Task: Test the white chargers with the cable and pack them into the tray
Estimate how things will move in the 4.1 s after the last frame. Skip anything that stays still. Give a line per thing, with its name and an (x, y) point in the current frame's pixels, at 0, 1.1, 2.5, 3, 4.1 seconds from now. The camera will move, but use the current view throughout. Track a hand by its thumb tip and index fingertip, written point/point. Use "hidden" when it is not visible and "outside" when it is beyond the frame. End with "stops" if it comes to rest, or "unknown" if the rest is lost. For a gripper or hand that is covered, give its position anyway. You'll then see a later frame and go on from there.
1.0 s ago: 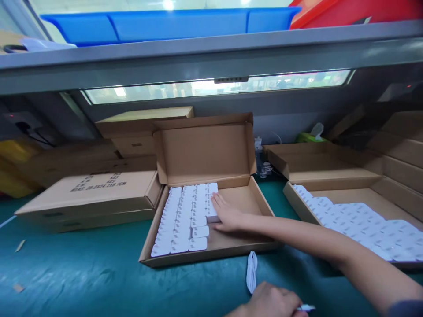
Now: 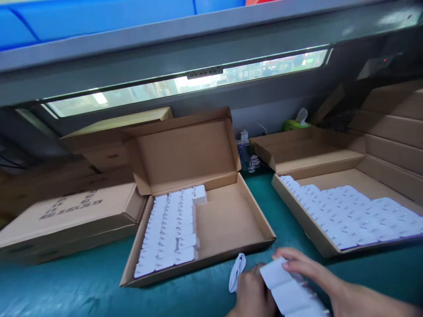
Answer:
white coiled USB cable: hidden (241, 267) (244, 269) (246, 271) (251, 279)
row of white chargers: (291, 291) (311, 300) (310, 295) stops

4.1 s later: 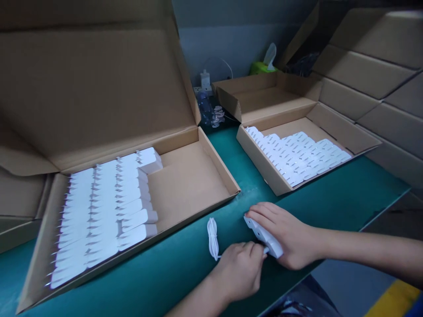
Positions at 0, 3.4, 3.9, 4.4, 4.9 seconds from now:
white coiled USB cable: (213, 238) (200, 234) (200, 237) stops
row of white chargers: (264, 236) hidden (344, 147) stops
pair of white chargers: (137, 226) (137, 226) (137, 226) (134, 235) (165, 218)
left hand: (259, 259)/(261, 258) (242, 237)/(243, 238) (237, 242)/(239, 239) stops

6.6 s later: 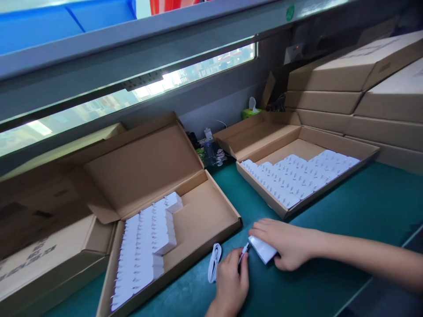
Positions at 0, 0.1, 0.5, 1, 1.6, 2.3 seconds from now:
pair of white chargers: (263, 248) (260, 250) (261, 254) (261, 257) (262, 256) (262, 253)
left hand: (246, 257)/(250, 255) (246, 258)/(250, 255) (247, 263)/(252, 260) (244, 258)/(249, 256) (248, 252)/(253, 248) (251, 265)/(256, 262)
right hand: (278, 260)/(256, 244) (274, 261)/(255, 246) (265, 278)/(252, 244) (264, 277)/(251, 244) (262, 270)/(250, 241) (260, 261)/(254, 239)

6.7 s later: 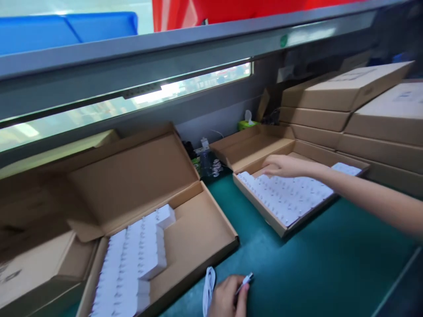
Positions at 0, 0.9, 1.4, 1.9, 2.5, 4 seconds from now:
white coiled USB cable: hidden hidden (206, 300) (206, 297) (210, 292) (212, 292)
pair of white chargers: (165, 216) (160, 227) (177, 248) (258, 269) stops
right hand: (264, 172)/(265, 171) (162, 234)/(160, 223) (192, 258)/(185, 229) (276, 279)/(245, 251) (271, 296)/(250, 261) (267, 287)/(254, 260)

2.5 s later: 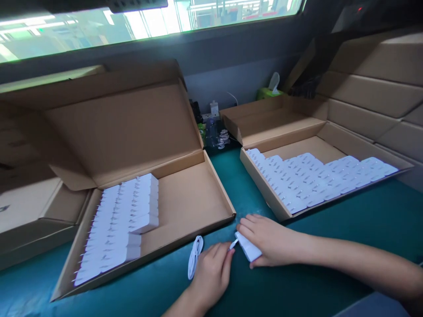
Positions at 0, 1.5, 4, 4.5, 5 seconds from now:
pair of white chargers: (248, 247) (249, 246) (273, 148) (264, 150) (260, 157)
left hand: (230, 253)/(235, 248) (238, 269)/(244, 269) unknown
right hand: (254, 270)/(240, 236) (252, 262)/(245, 236) (280, 156)/(269, 146) (263, 150)/(255, 147) (199, 208)/(187, 197)

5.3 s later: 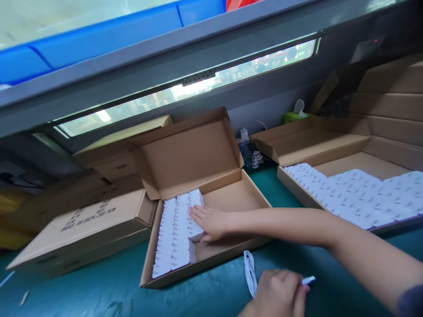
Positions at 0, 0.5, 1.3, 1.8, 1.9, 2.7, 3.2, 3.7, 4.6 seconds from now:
white coiled USB cable: (251, 273) (251, 272) (248, 252) (251, 249) (251, 248) (254, 259) (254, 260) (254, 259) hidden
row of white chargers: (195, 225) (196, 228) (295, 244) (330, 261) (334, 264) (318, 277) (318, 282) (318, 284) (312, 276)
left hand: (307, 290)/(307, 289) (303, 289)/(307, 288) (284, 256)/(282, 253) (289, 255)/(287, 252) (290, 257)/(288, 253) (292, 260)/(295, 257) (296, 270)/(298, 267) (296, 273)/(301, 272) unknown
right hand: (204, 246)/(191, 216) (198, 250)/(185, 215) (327, 280)/(294, 210) (378, 313)/(329, 226) (391, 316)/(334, 227) (361, 307)/(302, 251) (355, 314)/(298, 251) (355, 315)/(298, 252) (348, 307)/(300, 247)

